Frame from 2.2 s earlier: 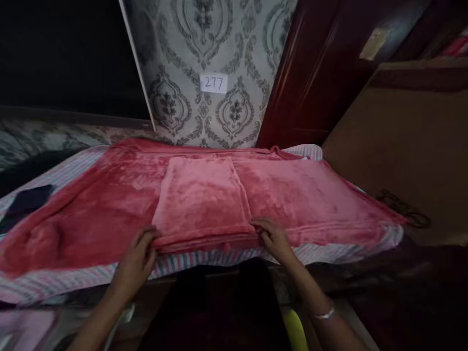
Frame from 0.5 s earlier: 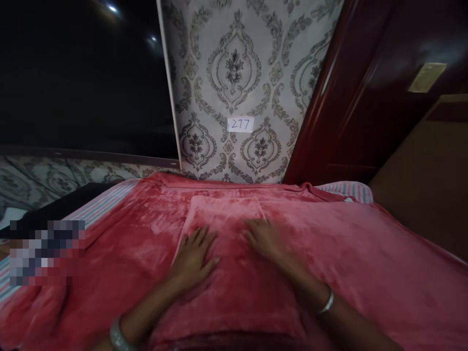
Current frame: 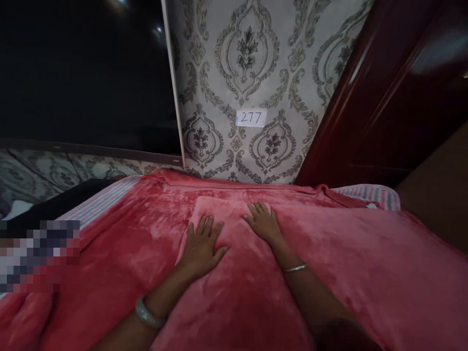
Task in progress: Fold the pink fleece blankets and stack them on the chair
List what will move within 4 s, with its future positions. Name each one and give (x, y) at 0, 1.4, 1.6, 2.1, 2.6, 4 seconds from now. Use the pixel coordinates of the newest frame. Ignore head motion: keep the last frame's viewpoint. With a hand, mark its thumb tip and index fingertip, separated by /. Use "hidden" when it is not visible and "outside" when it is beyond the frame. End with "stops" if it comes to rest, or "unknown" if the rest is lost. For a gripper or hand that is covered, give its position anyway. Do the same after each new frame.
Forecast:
pink fleece blanket: (282, 268) (274, 267) (271, 263) (270, 272) (272, 276) (217, 263)
left hand: (225, 247)/(222, 225) (208, 223)/(206, 217) (209, 226)/(207, 207) (208, 246)/(205, 222) outside/(212, 327) (114, 292)/(123, 256)

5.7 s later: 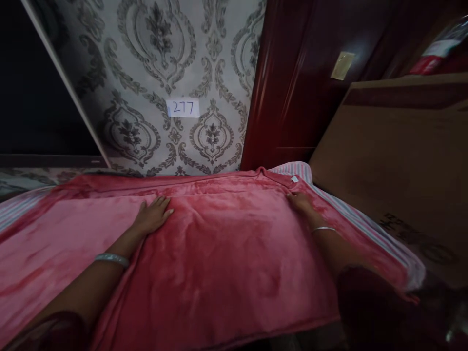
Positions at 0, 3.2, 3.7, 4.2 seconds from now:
pink fleece blanket: (172, 258) (189, 241) (181, 249) (183, 254)
right hand: (287, 194)/(288, 193) (283, 207)/(285, 198) (288, 183)/(288, 188) (282, 190)/(286, 190)

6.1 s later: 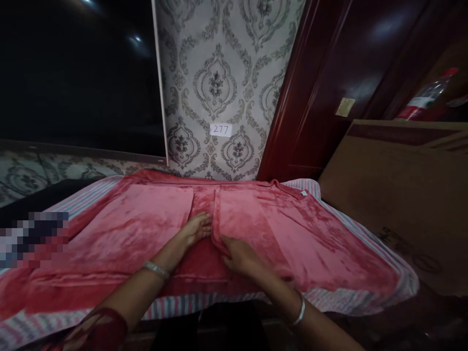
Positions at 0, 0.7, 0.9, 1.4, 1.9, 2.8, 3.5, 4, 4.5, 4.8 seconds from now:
pink fleece blanket: (194, 239) (189, 237) (184, 236) (179, 237) (179, 234) (183, 231) (183, 232) (185, 229) stops
left hand: (212, 216)/(210, 216) (217, 198)/(219, 188) (205, 201)/(207, 192) (205, 205)/(206, 196) (198, 205)/(201, 195) unknown
right hand: (226, 259)/(217, 241) (222, 266)/(207, 249) (204, 273)/(188, 255) (201, 278)/(184, 260) (192, 273)/(181, 260) (274, 267)/(276, 249) (263, 265)/(266, 243) (267, 262)/(264, 247) (270, 259)/(263, 249) (271, 264)/(272, 255)

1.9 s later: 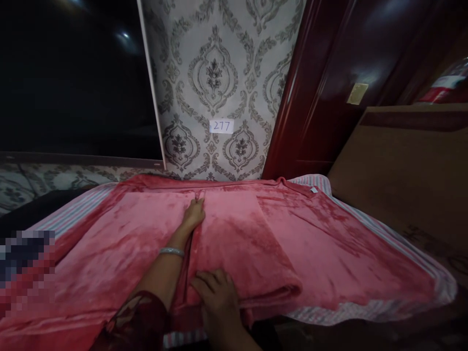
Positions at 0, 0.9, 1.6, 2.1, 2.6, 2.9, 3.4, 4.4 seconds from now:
pink fleece blanket: (183, 249) (188, 248) (187, 251) (190, 247) stops
right hand: (202, 297)/(187, 282) (301, 287)/(301, 263) (284, 281)/(284, 254) (290, 279)/(284, 259) (293, 275)/(283, 261) (297, 283)/(295, 270) (277, 285)/(280, 272) (294, 287)/(304, 269)

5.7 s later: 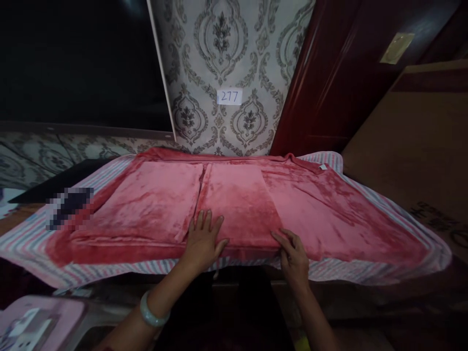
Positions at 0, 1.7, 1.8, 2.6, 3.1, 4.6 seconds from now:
right hand: (285, 247)/(271, 233) (249, 219)/(249, 204) (249, 219)/(249, 204) (238, 171)/(243, 163) unknown

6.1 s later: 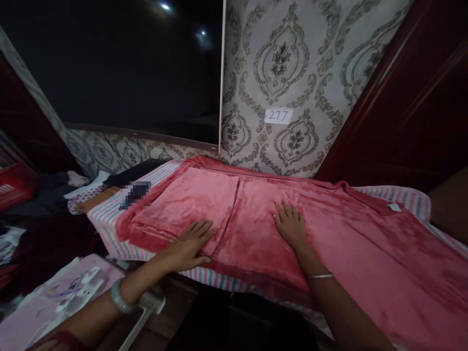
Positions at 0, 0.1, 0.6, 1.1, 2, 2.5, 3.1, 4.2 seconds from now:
pink fleece blanket: (227, 219) (227, 219) (226, 222) (227, 223) (225, 218) (219, 216) (224, 223) (218, 214)
left hand: (210, 257)/(217, 229) (205, 256)/(216, 232) (206, 246)/(216, 235) (213, 235)/(218, 235) (207, 219)/(209, 220) (208, 233)/(215, 227) (150, 231)/(158, 216) (141, 235)/(147, 214)

